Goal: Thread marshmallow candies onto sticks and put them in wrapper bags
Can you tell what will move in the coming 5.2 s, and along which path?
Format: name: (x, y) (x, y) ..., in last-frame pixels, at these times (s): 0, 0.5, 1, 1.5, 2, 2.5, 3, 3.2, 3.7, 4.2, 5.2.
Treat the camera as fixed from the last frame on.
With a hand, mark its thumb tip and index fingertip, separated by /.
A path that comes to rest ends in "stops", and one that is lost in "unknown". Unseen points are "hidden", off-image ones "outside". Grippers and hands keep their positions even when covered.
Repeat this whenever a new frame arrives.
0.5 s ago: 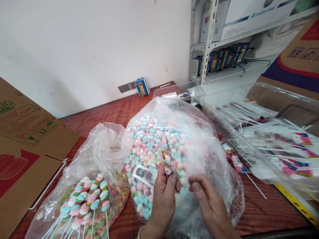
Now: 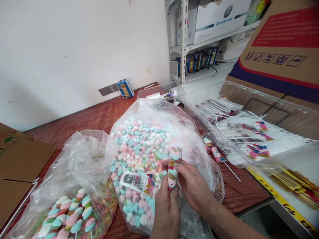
marshmallow skewer in printed wrapper: (173, 169) (174, 167) (161, 172) (163, 162) (164, 166) (165, 167) (160, 171) (162, 170) (158, 167) (161, 166) (170, 164)
left hand: (174, 187)/(173, 175) (173, 187)/(171, 171) (162, 174)/(163, 168) (170, 177)/(171, 170) (166, 180)/(168, 176) (171, 188)/(176, 186) (168, 176)/(172, 174) (174, 178)/(177, 180) (169, 179)/(173, 172) (170, 184)/(169, 180) (167, 178)/(167, 184)
right hand: (174, 165)/(165, 162) (169, 167)/(163, 165) (176, 179)/(174, 173) (173, 188)/(172, 196) (173, 190)/(174, 202) (175, 185)/(176, 197) (174, 186)/(171, 188) (176, 181)/(175, 173) (171, 180)/(170, 185) (207, 193)/(204, 196) (239, 185)/(232, 182)

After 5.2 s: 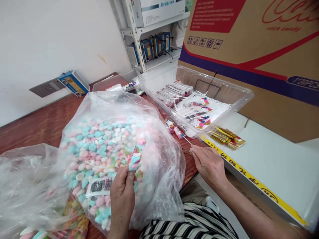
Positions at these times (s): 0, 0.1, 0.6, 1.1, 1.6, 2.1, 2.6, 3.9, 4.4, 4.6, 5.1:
marshmallow skewer in printed wrapper: (137, 155) (137, 156) (150, 154) (147, 152) (138, 148) (140, 149) (132, 149) (141, 208) (143, 224) outside hidden
clear printed wrapper bag: (102, 186) (102, 186) (102, 186) (102, 186) (102, 186) (102, 186) (102, 186) (102, 186) (102, 186) (101, 193) (107, 185)
gold twist tie: hidden hidden (152, 163) (143, 172) (138, 167) (137, 167) (134, 167) (139, 169) hidden hidden hidden
left hand: (134, 170)/(137, 175) (134, 170)/(137, 178) (139, 170)/(145, 167) (139, 170)/(141, 166) (137, 165)/(139, 165) (136, 169)/(139, 166) (132, 167)/(135, 166) (93, 195)/(142, 185) (142, 215)/(147, 197) outside outside
right hand: (194, 152)/(190, 151) (195, 151)/(193, 151) (152, 167)/(155, 174) (145, 173)/(148, 180) (140, 165)/(142, 165) (142, 165)/(144, 171) (132, 169)/(136, 162) (144, 172)/(148, 176) unknown

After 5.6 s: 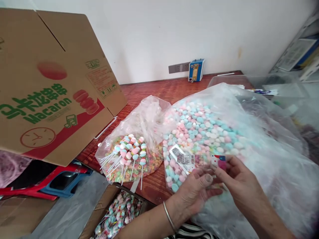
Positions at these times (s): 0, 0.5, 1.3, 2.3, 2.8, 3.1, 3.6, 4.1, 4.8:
clear printed wrapper bag: (200, 161) (189, 168) (190, 166) (168, 171) (157, 173) (155, 173) (82, 192) (79, 191) (156, 157)
pastel marshmallow skewer: hidden hidden hidden hidden hidden hidden (117, 157) (118, 152) (197, 166)
left hand: (208, 174)/(215, 166) (193, 165)/(193, 166) (185, 159)/(181, 163) unknown
right hand: (209, 165)/(214, 162) (200, 170)/(199, 167) (213, 167)/(205, 175) unknown

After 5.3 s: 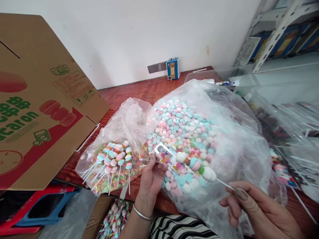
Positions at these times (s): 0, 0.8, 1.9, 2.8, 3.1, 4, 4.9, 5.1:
clear printed wrapper bag: (155, 159) (157, 163) (161, 163) (166, 159) (166, 156) (163, 156) (168, 155) (169, 155)
pastel marshmallow skewer: (183, 165) (192, 174) (194, 175) (191, 170) (190, 169) (189, 172) (190, 175) (190, 175)
left hand: (155, 155)/(154, 157) (159, 157)/(158, 160) (162, 159)/(160, 159) (164, 156)/(162, 150) (164, 151)/(163, 148) (159, 151)/(161, 147) (167, 150)/(168, 148) (166, 150)/(168, 148)

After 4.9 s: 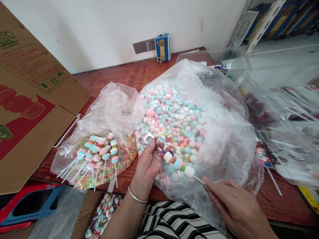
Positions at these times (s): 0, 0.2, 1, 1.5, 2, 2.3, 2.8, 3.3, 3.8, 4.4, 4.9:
clear printed wrapper bag: (156, 146) (157, 146) (157, 148) (170, 156) (168, 158) (176, 159) (159, 147) (163, 150) (165, 141) stops
pastel marshmallow skewer: (178, 165) (178, 165) (188, 156) (180, 137) (164, 149) (175, 141) (193, 163) (188, 166) (181, 157) (177, 151) (178, 151)
left hand: (155, 141)/(156, 138) (154, 141)/(156, 139) (155, 141)/(156, 140) (167, 143)/(172, 143) (178, 151)/(178, 150) (180, 159)/(177, 158) (159, 149)/(158, 147) (164, 150)/(163, 149) (170, 138)/(169, 138) (172, 137)/(176, 141) (168, 133)/(173, 130)
right hand: (209, 191)/(198, 181) (207, 190)/(197, 180) (211, 181)/(203, 183) (185, 161)/(187, 163) (184, 163)/(180, 162) (190, 160)/(190, 167) (222, 184)/(214, 179) (220, 192)/(213, 185) (200, 176)/(195, 185) (194, 169)/(190, 179) (192, 172)/(189, 180)

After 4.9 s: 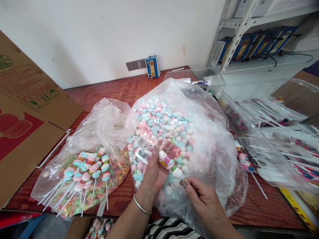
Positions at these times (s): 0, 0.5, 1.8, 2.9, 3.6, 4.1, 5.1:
clear printed wrapper bag: (158, 153) (161, 153) (165, 154) (167, 154) (168, 155) (171, 152) (166, 148)
pastel marshmallow skewer: (170, 163) (170, 161) (172, 160) (174, 162) (174, 161) (176, 159) (173, 160)
left hand: (159, 145)/(163, 142) (168, 148)/(171, 148) (164, 146)/(169, 151) (165, 146)/(170, 149) (164, 146)/(172, 150) (166, 145)/(175, 146) (167, 142)/(170, 142)
right hand: (183, 183)/(182, 192) (185, 180)/(182, 174) (188, 180)/(183, 180) (192, 179)/(189, 187) (192, 182)/(185, 180) (191, 178)/(187, 184) (191, 178)/(188, 183)

